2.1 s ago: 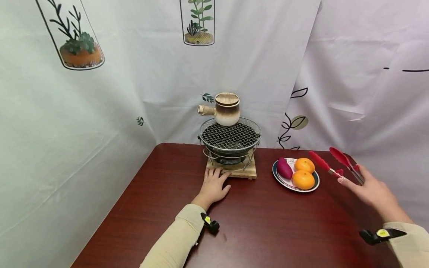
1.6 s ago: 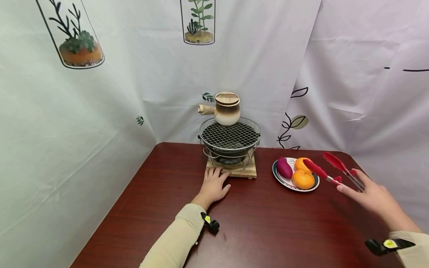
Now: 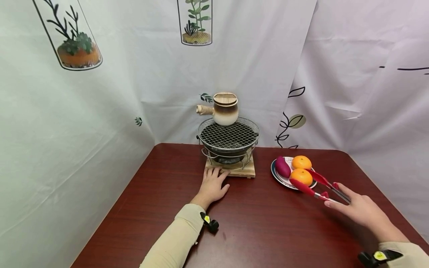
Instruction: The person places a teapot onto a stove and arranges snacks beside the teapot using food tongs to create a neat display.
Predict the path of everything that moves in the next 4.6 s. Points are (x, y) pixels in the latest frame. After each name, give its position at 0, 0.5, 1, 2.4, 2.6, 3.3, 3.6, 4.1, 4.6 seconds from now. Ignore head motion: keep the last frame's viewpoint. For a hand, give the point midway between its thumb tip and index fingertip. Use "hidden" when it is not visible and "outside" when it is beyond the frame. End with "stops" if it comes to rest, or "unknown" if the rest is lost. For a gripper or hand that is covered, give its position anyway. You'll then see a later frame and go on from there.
red food tongs: (316, 188) (315, 188) (315, 188) (317, 177) (317, 177) (311, 169) (307, 167) (303, 163) (300, 159)
orange mandarin: (301, 177) (301, 178) (302, 178) (304, 166) (303, 165) (297, 159) (293, 156) (288, 153) (285, 149)
right hand: (335, 194) (333, 194) (332, 195) (337, 183) (336, 182) (328, 175) (323, 172) (317, 168) (314, 164)

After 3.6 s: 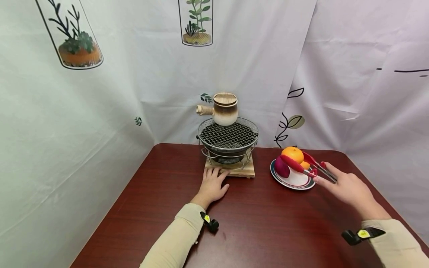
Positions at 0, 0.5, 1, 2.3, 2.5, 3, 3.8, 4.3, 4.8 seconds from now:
red food tongs: (306, 167) (302, 163) (299, 159) (288, 150) (286, 148) (284, 142) (278, 138) (271, 135) (265, 133)
orange mandarin: (292, 156) (287, 153) (285, 149) (276, 141) (275, 139) (274, 134) (267, 129) (259, 126) (254, 125)
right hand: (322, 172) (316, 168) (313, 164) (302, 154) (301, 152) (299, 147) (290, 140) (281, 137) (275, 135)

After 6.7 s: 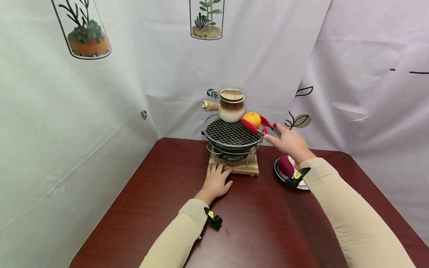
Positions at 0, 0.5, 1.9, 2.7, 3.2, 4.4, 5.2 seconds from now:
red food tongs: (261, 128) (260, 128) (295, 139) (314, 155) (315, 161) (316, 170) (316, 171)
right hand: (269, 129) (269, 130) (310, 145) (329, 163) (331, 169) (330, 178) (327, 178)

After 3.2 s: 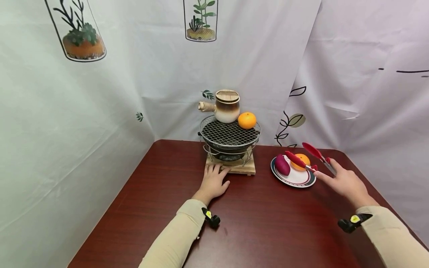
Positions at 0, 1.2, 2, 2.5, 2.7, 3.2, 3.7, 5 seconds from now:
red food tongs: (310, 159) (311, 168) (311, 169) (310, 166) (310, 166) (310, 161) (308, 156) (296, 145)
orange mandarin: (300, 162) (300, 161) (299, 162) (298, 158) (299, 157) (297, 153) (296, 148) (283, 137)
right hand: (326, 167) (325, 175) (322, 176) (322, 172) (322, 171) (322, 166) (321, 161) (308, 148)

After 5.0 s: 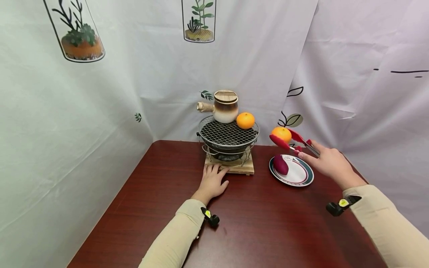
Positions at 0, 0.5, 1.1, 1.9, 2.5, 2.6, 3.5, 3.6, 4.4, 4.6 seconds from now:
red food tongs: (294, 144) (287, 141) (280, 139) (267, 136) (260, 137) (259, 136) (253, 137) (253, 137) (263, 128) (274, 129)
orange mandarin: (281, 136) (274, 132) (268, 130) (256, 128) (248, 129) (247, 129) (241, 130) stops
right hand: (305, 147) (299, 144) (292, 142) (280, 139) (272, 139) (271, 139) (263, 138) (262, 138) (275, 131) (287, 134)

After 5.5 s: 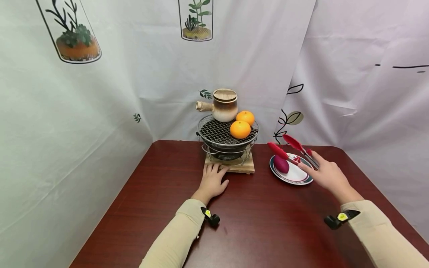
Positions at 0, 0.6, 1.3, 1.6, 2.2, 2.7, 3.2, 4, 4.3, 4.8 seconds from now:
red food tongs: (292, 152) (292, 166) (293, 172) (293, 172) (295, 170) (297, 163) (296, 156) (292, 147) (289, 144) (283, 140)
purple sweet potato: (282, 165) (282, 165) (282, 161) (282, 161) (284, 157) (285, 151) (285, 143) (279, 131) (277, 128) (270, 125)
right hand: (306, 158) (305, 171) (305, 179) (305, 181) (307, 178) (308, 171) (310, 164) (306, 153) (303, 151) (297, 146)

